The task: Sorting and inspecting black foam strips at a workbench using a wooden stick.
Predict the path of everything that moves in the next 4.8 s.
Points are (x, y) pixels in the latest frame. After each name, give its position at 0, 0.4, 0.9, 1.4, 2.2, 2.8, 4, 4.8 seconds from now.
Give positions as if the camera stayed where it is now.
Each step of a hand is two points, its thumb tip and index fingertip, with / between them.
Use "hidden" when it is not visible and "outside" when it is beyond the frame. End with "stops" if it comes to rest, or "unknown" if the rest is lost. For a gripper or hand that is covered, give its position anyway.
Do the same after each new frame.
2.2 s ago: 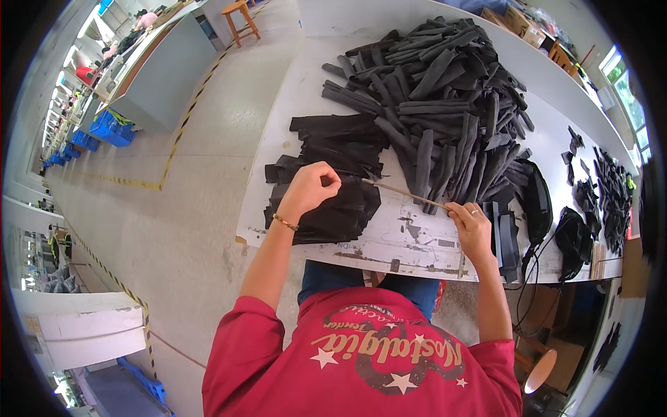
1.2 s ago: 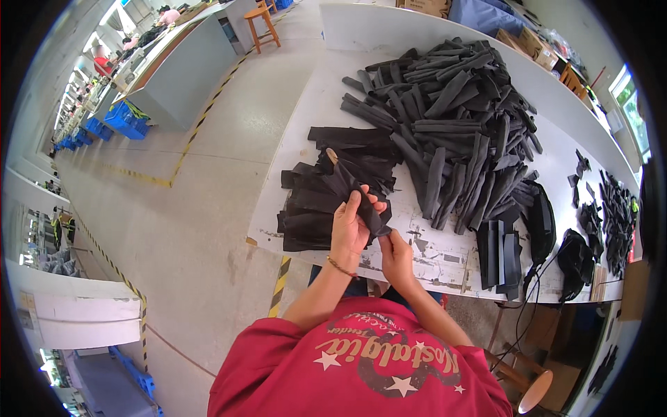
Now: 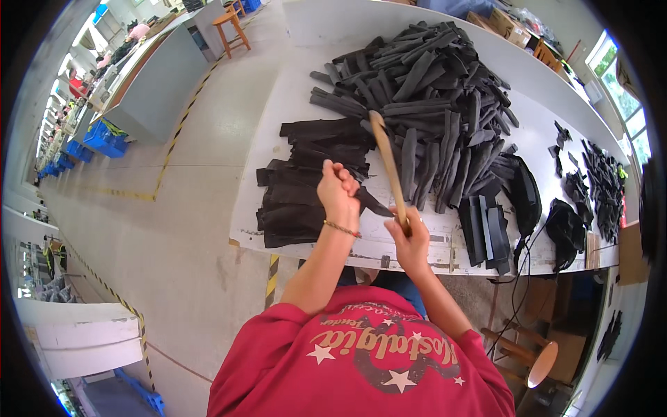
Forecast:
wooden stick: (390, 170) (376, 138) (485, 86) (424, 124) (412, 131) (401, 209) (383, 248) (388, 250)
dark fabric strip: (368, 200) (394, 204) (436, 179) (398, 187) (425, 168) stops
dark fabric strip: hidden hidden hidden hidden (331, 188) (336, 184) (359, 212) (348, 197)
left hand: (326, 158)/(338, 166) (407, 208)/(408, 200) (397, 253)/(394, 266) (391, 173)/(397, 176) (341, 192)/(341, 185) (341, 184)/(341, 181) (340, 165)/(349, 180) (308, 149)/(317, 161)
right hand: (390, 226)/(396, 213) (400, 187)/(404, 193) (459, 130)/(453, 141) (406, 183)/(408, 182) (443, 173)/(446, 166) (441, 230)/(440, 228) (402, 281)/(400, 282) (417, 295)/(418, 295)

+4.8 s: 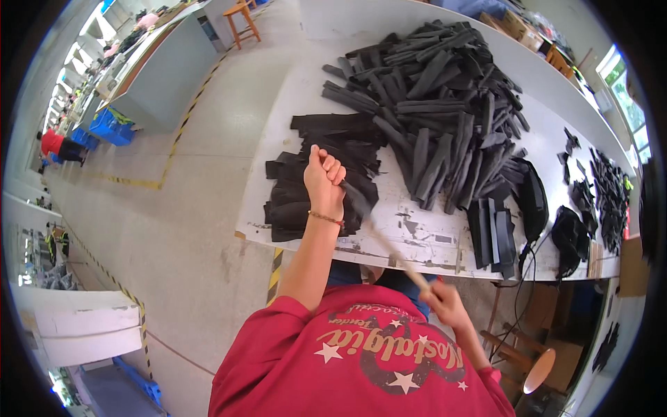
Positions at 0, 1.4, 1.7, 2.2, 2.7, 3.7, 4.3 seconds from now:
wooden stick: (392, 250) (427, 122) (395, 138) (414, 130) (391, 221) (367, 251) (374, 249)
dark fabric strip: (353, 196) (402, 195) (398, 191) hidden hidden hidden hidden
dark fabric strip: hidden hidden hidden (328, 205) (333, 200) (342, 215) (340, 206)
left hand: (315, 147)/(323, 159) (401, 187)/(401, 184) (387, 178)/(390, 188) (337, 214)/(335, 210) (335, 197)/(334, 196) (322, 160)/(334, 171) (321, 160)/(330, 175)
right hand: (420, 295)/(420, 296) (417, 181)/(417, 176) (399, 196)/(407, 203) (439, 181)/(441, 173) (432, 242)/(429, 235) (387, 279)/(386, 282) (402, 298)/(402, 306)

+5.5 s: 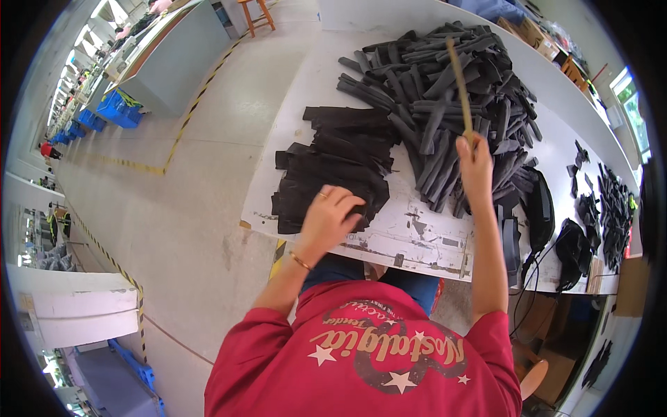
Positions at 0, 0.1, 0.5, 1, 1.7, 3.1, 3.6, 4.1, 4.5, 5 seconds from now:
wooden stick: (462, 92) (442, 115) (409, 222) (371, 188) (373, 254) (466, 108) (420, 127) (449, 139) (424, 153) (452, 134)
dark fabric strip: (432, 127) (410, 117) stops
dark fabric strip: hidden (336, 199) (339, 194) (379, 203) (344, 206) (421, 213) (391, 216) (409, 229) (409, 225) (417, 206)
left hand: (362, 215)/(361, 209) (345, 208)/(346, 202) (338, 196)/(337, 191) (379, 205)/(372, 190) (318, 149)/(329, 165) (406, 264)/(398, 277) (399, 184)/(400, 181) (407, 212)/(403, 202) (402, 202)/(403, 194) (371, 180)/(379, 187)
right hand: (464, 141)/(469, 137) (455, 169)/(453, 165) (453, 247)/(450, 244) (401, 231)/(394, 222) (397, 288)/(398, 292) (447, 152)/(438, 160) (412, 184)/(410, 187) (432, 183)/(425, 188) (413, 207)/(414, 209) (434, 182)/(432, 185)

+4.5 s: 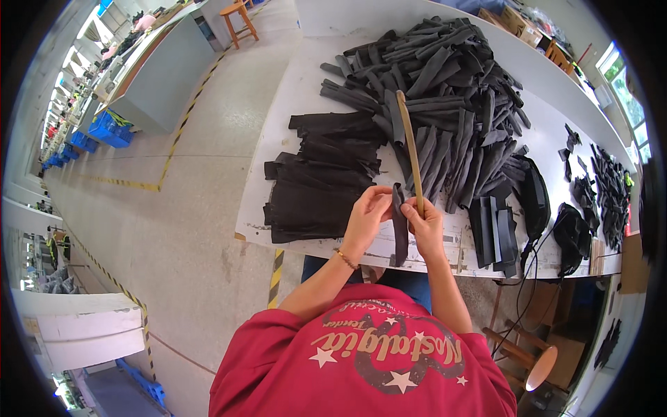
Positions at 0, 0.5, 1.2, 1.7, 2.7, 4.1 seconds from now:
wooden stick: (411, 151) (437, 130) (402, 208) (390, 223) (371, 230) (347, 191)
dark fabric strip: (400, 224) (406, 205) (405, 145) stops
dark fabric strip: hidden hidden (329, 196) (362, 211) (287, 161) (343, 186)
left hand: (392, 202)/(392, 194) (359, 183)/(367, 189) (339, 202)/(338, 199) (375, 219)/(373, 217) (268, 141)/(283, 139) (335, 161)/(347, 160)
right hand: (404, 206)/(405, 208) (423, 180)/(420, 183) (444, 236)/(439, 231) (408, 237)/(402, 223) (407, 269)/(403, 272) (370, 235)/(369, 236)

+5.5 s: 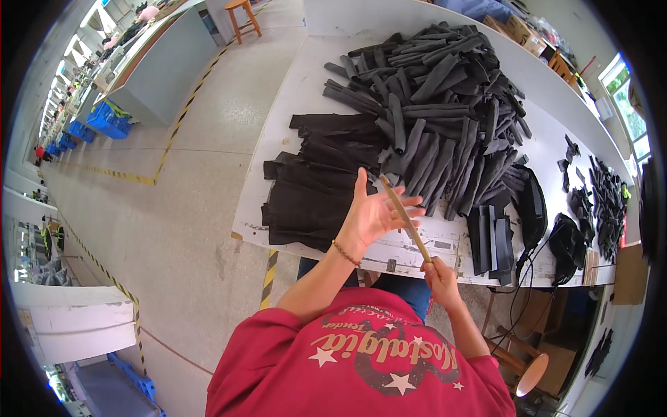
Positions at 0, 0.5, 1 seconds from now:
wooden stick: (406, 219) (434, 209) (390, 168)
dark fabric strip: (390, 179) (367, 162) (361, 176)
left hand: (364, 167)/(402, 189) (354, 134)/(361, 145) (349, 153)/(354, 163)
right hand: (427, 264)/(423, 271) (421, 264)/(425, 259) (386, 245)/(390, 241)

